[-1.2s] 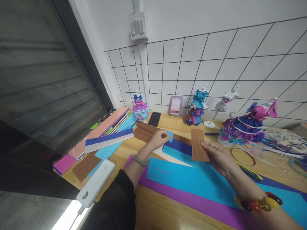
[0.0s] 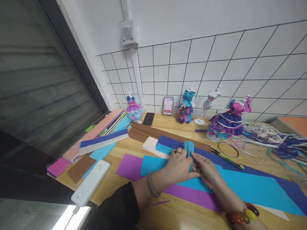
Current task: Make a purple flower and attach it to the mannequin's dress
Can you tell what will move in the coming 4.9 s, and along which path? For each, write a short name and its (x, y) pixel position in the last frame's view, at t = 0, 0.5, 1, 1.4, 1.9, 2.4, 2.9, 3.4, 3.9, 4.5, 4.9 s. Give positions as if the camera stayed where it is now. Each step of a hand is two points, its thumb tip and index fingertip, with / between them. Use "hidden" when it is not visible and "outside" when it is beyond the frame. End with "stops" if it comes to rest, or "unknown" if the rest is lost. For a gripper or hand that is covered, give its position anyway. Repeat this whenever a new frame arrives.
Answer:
small brown paper piece: (186, 155) (185, 159) (179, 152) (180, 162) (181, 161) (180, 161) (178, 154) (178, 160) (176, 158) stops
small turquoise paper piece: (189, 151) (192, 155) (195, 153) (187, 160) (187, 159) (186, 159) (184, 159) (184, 157) (182, 155) stops
left hand: (202, 178)/(191, 163) (184, 146)/(191, 153) (177, 143)/(179, 145) (183, 146)/(186, 150) (181, 145)/(185, 150) (186, 150)/(188, 152) (186, 149)/(187, 149) (184, 147)/(186, 148) (182, 144)/(185, 146) (180, 144)/(182, 145) (179, 144)/(181, 144)
right hand: (192, 153)/(192, 158) (192, 154)/(189, 153) (194, 153)/(194, 157) (186, 156)/(185, 162) (186, 153)/(186, 163) (187, 153)/(185, 162) (185, 155)/(188, 163) (185, 155)/(185, 161) (184, 157)/(188, 154) (182, 162)/(182, 159) (181, 163)/(181, 162)

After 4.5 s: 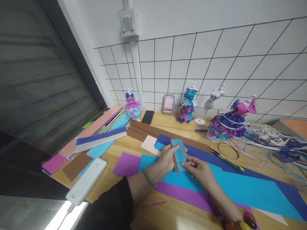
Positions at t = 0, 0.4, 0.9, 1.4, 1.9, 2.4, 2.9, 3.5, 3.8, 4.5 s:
small brown paper piece: (175, 158) (174, 159) (180, 158) (181, 157) (165, 149) (146, 147) (151, 147) (155, 148) (155, 148) hidden
small turquoise paper piece: (179, 155) (178, 155) (181, 152) (183, 151) (167, 144) (149, 143) (155, 144) (156, 138) stops
long dark blue paper sheet: (223, 164) (223, 164) (223, 164) (223, 164) (222, 167) (212, 161) (210, 158) (205, 156) (208, 158) (208, 158)
narrow turquoise paper strip: (159, 146) (159, 146) (159, 146) (159, 146) (159, 146) (159, 146) (180, 158) (176, 155) (176, 155) hidden
left hand: (180, 145)/(181, 145) (179, 145)/(180, 145) (177, 143)/(176, 144) (177, 144)/(174, 144) (164, 138)/(162, 137) (147, 137)/(146, 136) (154, 138)/(154, 136) (158, 138)/(160, 138) (157, 134)/(158, 128) (157, 164)/(159, 160)
right hand: (181, 163)/(181, 160) (180, 164)/(180, 163) (185, 160)/(186, 165) (190, 157)/(195, 163) (183, 150)/(182, 149) (172, 142)/(173, 144) (178, 139)/(177, 140) (174, 139)/(173, 136) (168, 147)/(162, 144) (208, 172)/(201, 167)

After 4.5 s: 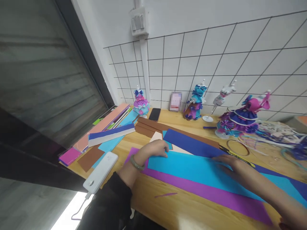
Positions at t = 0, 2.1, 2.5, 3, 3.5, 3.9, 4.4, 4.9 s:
narrow turquoise paper strip: hidden (210, 129) (210, 127) (201, 125) (179, 128) stops
long brown paper strip: (177, 130) (177, 130) (200, 138) (198, 138) (196, 138) (196, 136) (189, 136) (189, 134)
left hand: (167, 158)/(168, 154) (190, 135)/(188, 129) (195, 141)/(194, 138) (192, 139)/(195, 139) (192, 139)/(193, 140) (192, 138)/(194, 140) (192, 139)/(194, 141) (186, 136)/(187, 136)

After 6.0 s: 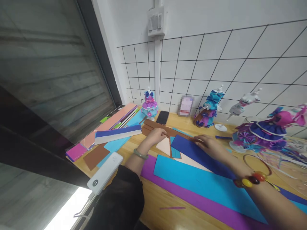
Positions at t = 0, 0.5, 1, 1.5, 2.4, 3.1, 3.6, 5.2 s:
wide turquoise paper sheet: (213, 187) (213, 187) (213, 187) (213, 187) (213, 187) (244, 193) (245, 192) outside
long purple paper sheet: (197, 201) (197, 201) (197, 201) (197, 201) (197, 201) (197, 201) (197, 201) (209, 196)
left hand: (165, 136)/(167, 134) (160, 131)/(160, 129) (134, 129)/(135, 128) (144, 128)/(145, 125) (160, 137)/(159, 136) (181, 163)/(183, 167) (180, 164)/(184, 166) unknown
right hand: (197, 143)/(193, 139) (198, 188)/(194, 181) (196, 186)/(193, 179) (197, 189)/(194, 180) (204, 192)/(196, 186) (210, 198)/(202, 187) (225, 217)/(211, 199) (249, 208)/(237, 193)

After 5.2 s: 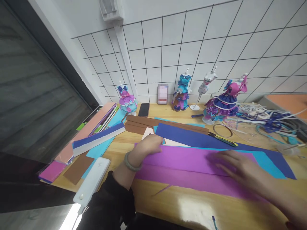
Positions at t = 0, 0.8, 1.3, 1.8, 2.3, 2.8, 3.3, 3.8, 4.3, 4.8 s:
long purple paper sheet: (192, 168) (197, 167) (193, 162) (188, 161) (187, 160) (187, 160) (192, 162) (195, 162) (198, 162) (199, 162)
right hand: (219, 167)/(210, 159) (234, 196)/(222, 186) (254, 187)/(243, 182) (260, 177)/(259, 182) (259, 175)/(254, 166) (260, 174)/(265, 161) (261, 181)/(252, 163) (201, 192)/(198, 170) (201, 194)/(198, 171) (203, 195)/(197, 173)

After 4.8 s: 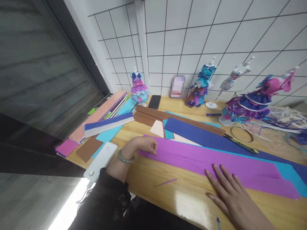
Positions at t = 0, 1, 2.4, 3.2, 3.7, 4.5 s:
left hand: (155, 155)/(155, 153) (147, 150)/(148, 144) (168, 154)/(162, 150) (148, 157)/(151, 149) (146, 157)/(147, 147) (141, 154)/(144, 148)
right hand: (208, 195)/(205, 172) (208, 195)/(206, 174) (192, 189)/(189, 169) unknown

